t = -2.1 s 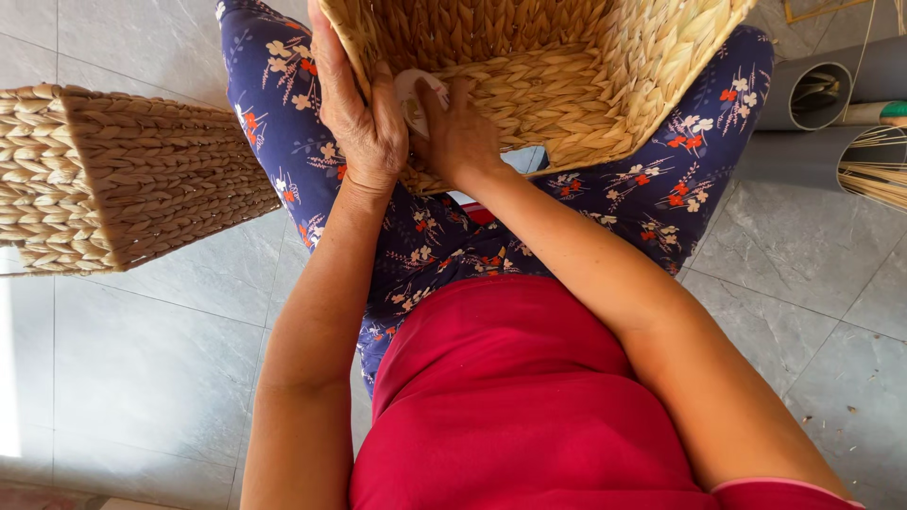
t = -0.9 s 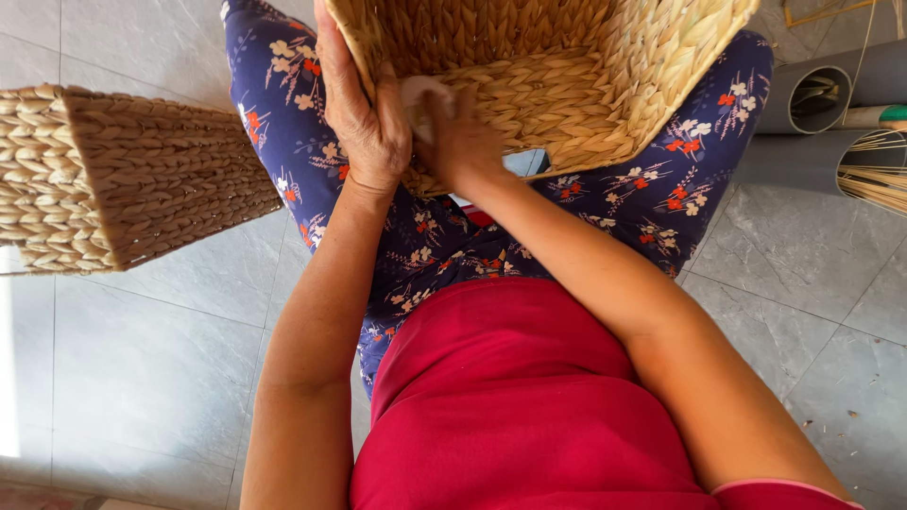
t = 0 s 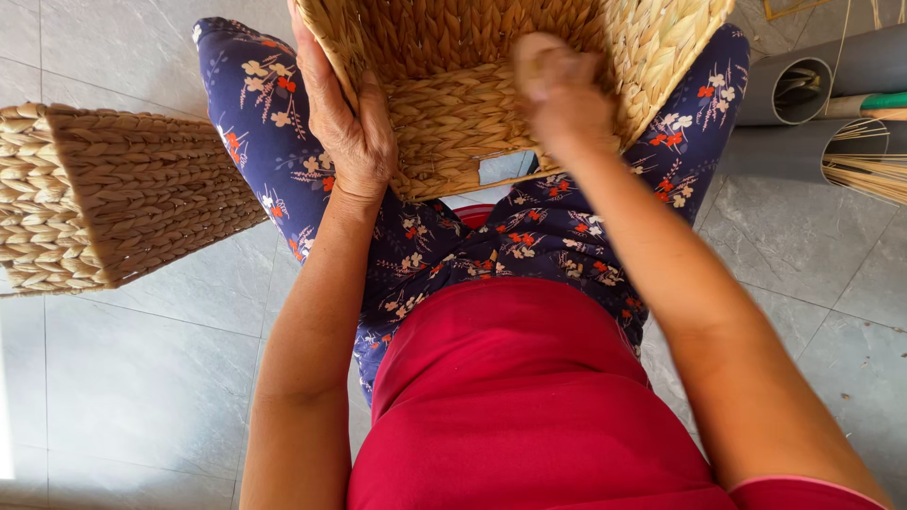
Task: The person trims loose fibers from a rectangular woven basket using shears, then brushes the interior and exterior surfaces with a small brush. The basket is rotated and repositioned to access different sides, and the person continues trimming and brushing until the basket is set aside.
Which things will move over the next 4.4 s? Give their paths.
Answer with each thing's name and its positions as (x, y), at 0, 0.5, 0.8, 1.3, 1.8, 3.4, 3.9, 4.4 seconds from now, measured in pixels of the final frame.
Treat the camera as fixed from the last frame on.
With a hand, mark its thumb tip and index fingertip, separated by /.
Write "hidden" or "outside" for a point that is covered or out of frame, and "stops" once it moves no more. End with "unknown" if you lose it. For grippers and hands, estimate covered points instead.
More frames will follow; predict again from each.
rectangular woven basket: (503, 71) (522, 71) (517, 71) (519, 50) (515, 50) (500, 61) (486, 66) (482, 67)
small pink oval brush: (539, 65) (450, 115) (563, 86) (554, 63) (468, 104) (566, 124) (560, 123) (564, 57)
right hand: (542, 100)/(560, 52) (463, 156)/(462, 110) (550, 108)/(563, 78) (546, 95)/(570, 48) (475, 144)/(486, 96) (576, 148)/(599, 107) (566, 149)/(589, 107) (564, 100)/(595, 41)

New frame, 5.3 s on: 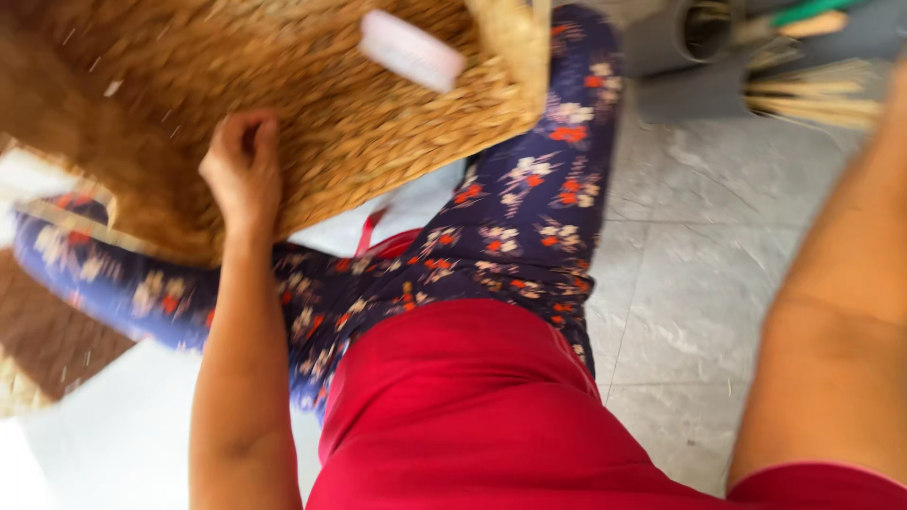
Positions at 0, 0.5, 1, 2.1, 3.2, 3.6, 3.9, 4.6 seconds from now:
rectangular woven basket: (283, 92) (289, 144) (289, 144) (334, 127) (321, 126) (271, 114) (271, 114) (315, 132)
metal shears: hidden hidden (683, 220) (366, 156) (368, 142) (360, 130) (391, 111) (367, 117)
left hand: (267, 123)/(267, 120) (398, 406)/(410, 425) (198, 204)/(167, 177) (306, 123)/(299, 125) (220, 93)/(215, 101) (228, 137)/(235, 131) (326, 225)/(346, 218) (331, 190)/(350, 180)

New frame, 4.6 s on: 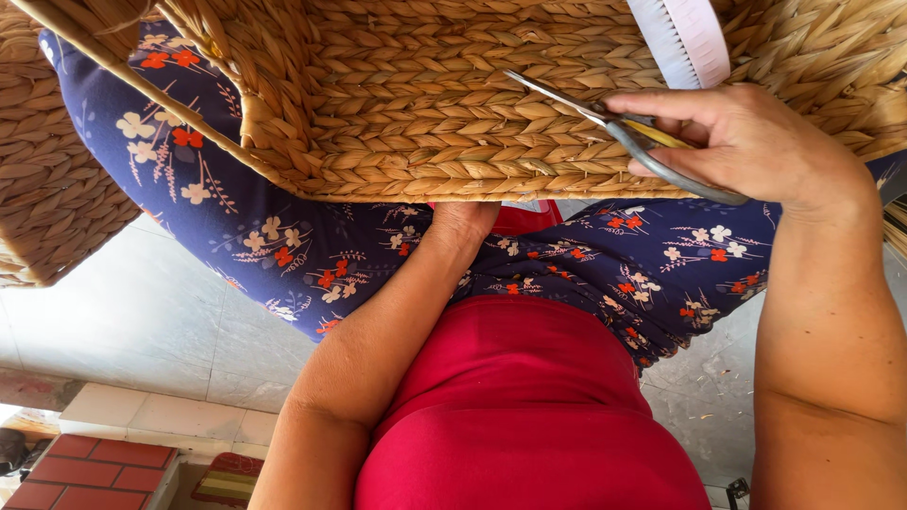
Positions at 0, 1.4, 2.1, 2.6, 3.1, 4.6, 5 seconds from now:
rectangular woven basket: (496, 71) (495, 72) (493, 75) (493, 76) (493, 75) (525, 82) (523, 84)
metal shears: (624, 129) (621, 130) (612, 131) (608, 136) (592, 131) (552, 134) (566, 143)
left hand: (467, 141)/(483, 130) (456, 141)/(485, 132) (453, 144)/(483, 134) (451, 145)/(481, 135) (451, 145)/(480, 136) (427, 134)/(453, 114) (426, 135)/(450, 115)
right hand: (647, 160)/(612, 99) (647, 155)/(612, 104) (635, 158)/(604, 109) (632, 165)/(603, 118) (619, 160)/(588, 113) (589, 147)/(548, 109) (583, 161)/(550, 125)

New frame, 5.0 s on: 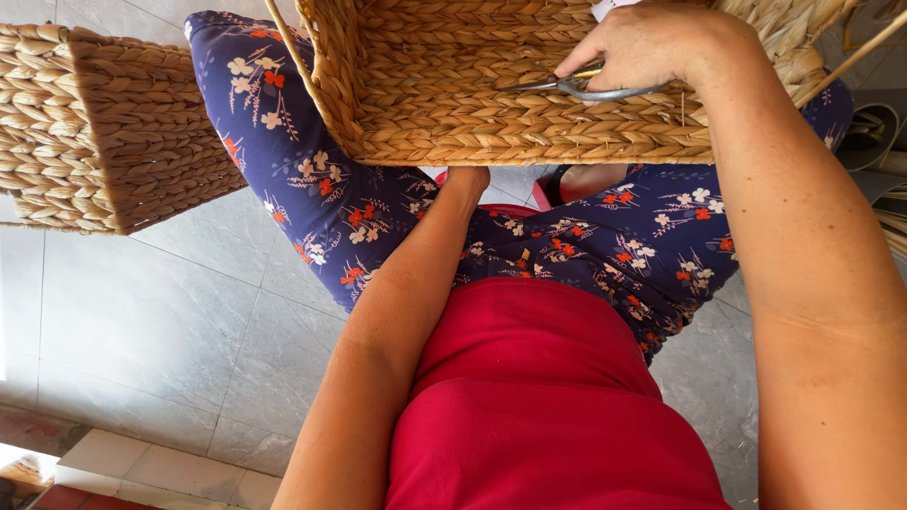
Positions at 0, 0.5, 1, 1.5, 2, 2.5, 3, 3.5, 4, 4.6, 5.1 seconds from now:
rectangular woven basket: (531, 60) (530, 61) (527, 58) (535, 57) (538, 52) (540, 50) (541, 52) (545, 47) (542, 41) (542, 48) (547, 46)
metal shears: (570, 85) (586, 81) (569, 70) (563, 64) (574, 58) (569, 67) (565, 76) (560, 75) (518, 71) (529, 74) (530, 71)
left hand: (449, 114)/(471, 103) (454, 114)/(474, 105) (457, 116)/(477, 108) (458, 105)/(478, 96) (456, 109)/(475, 101) (461, 109)/(479, 101) (513, 190)/(515, 186) (473, 37)/(479, 35) (462, 23)/(460, 25) (410, 29)/(413, 31) (401, 35)/(409, 35)
right hand: (585, 97)/(555, 74) (612, 98)/(582, 73) (587, 84)/(563, 63) (583, 71)/(556, 51) (580, 77)/(556, 54) unknown

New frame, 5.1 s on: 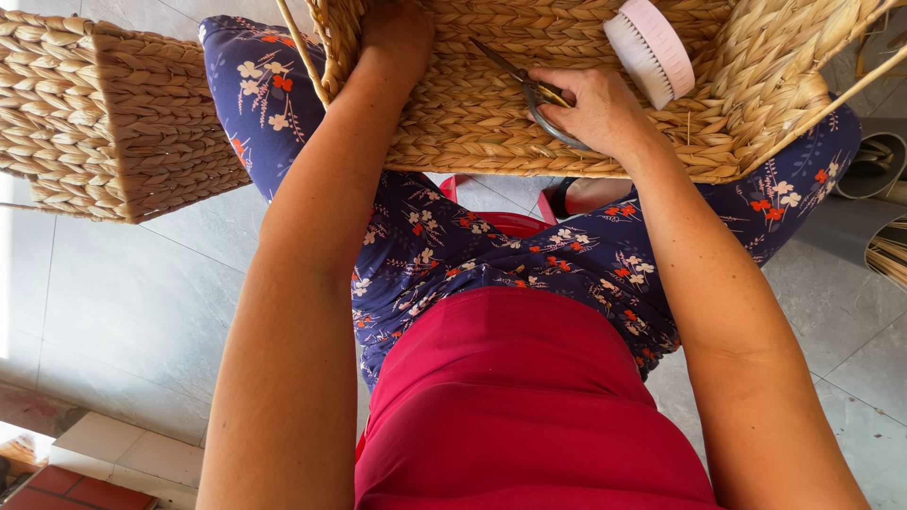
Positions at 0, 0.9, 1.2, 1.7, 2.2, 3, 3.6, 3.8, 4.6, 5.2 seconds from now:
rectangular woven basket: (553, 64) (613, 23) (613, 23) (613, 23) (613, 23) (543, 65) (548, 66) (548, 70) (537, 75) (527, 66)
small pink oval brush: (651, 51) (651, 51) (651, 51) (651, 51) (651, 51) (607, 66) (638, 80) (581, 90) (464, 138) (524, 85)
metal shears: (533, 88) outside outside outside hidden hidden hidden hidden hidden hidden
left hand: (409, 45)/(417, 45) (556, 251)/(570, 228) (558, 248)/(567, 231) (587, 264)/(598, 247) (581, 195)/(600, 152) (321, 21)/outside (318, 45)/(304, 7) (318, 41)/(304, 1) (313, 41)/outside (309, 39)/outside
right hand: (538, 113)/(533, 72) outside outside outside unknown

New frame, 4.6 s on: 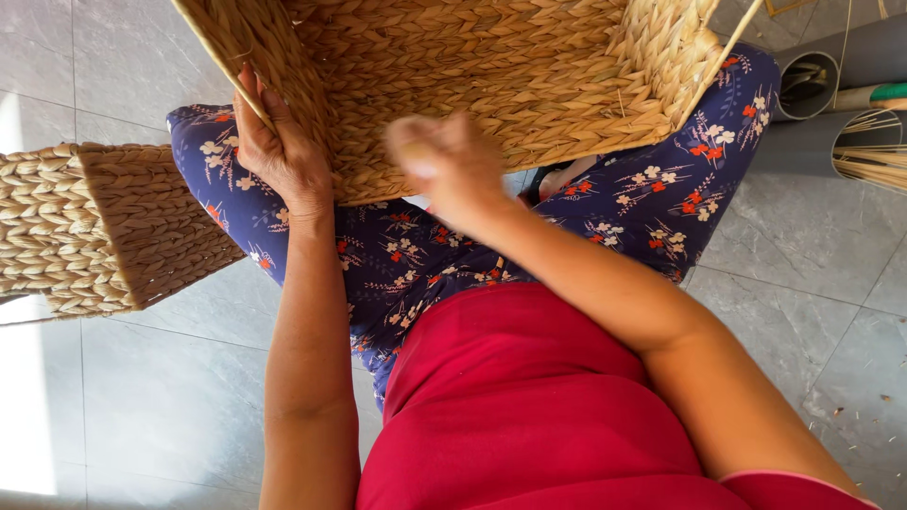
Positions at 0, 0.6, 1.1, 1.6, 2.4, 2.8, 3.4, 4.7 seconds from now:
rectangular woven basket: (461, 71) (450, 66) (429, 54) (418, 28) (406, 6) (453, 39) (400, 51) (420, 75)
small pink oval brush: (417, 144) (459, 89) (496, 78) (445, 73) stops
metal shears: hidden hidden hidden outside outside hidden hidden (567, 108)
left hand: (264, 93)/(239, 62) (261, 93)/(237, 63) (257, 96)/(231, 67) (245, 99)/(219, 70) (231, 93)/(194, 61) (422, 72)/(434, 52) (532, 78)/(565, 70) (532, 61)/(542, 48)
right hand: (418, 149)/(427, 142) (441, 108)/(453, 99) (474, 103)/(485, 56) (493, 180)/(511, 132) (838, 105)/(866, 85) unknown

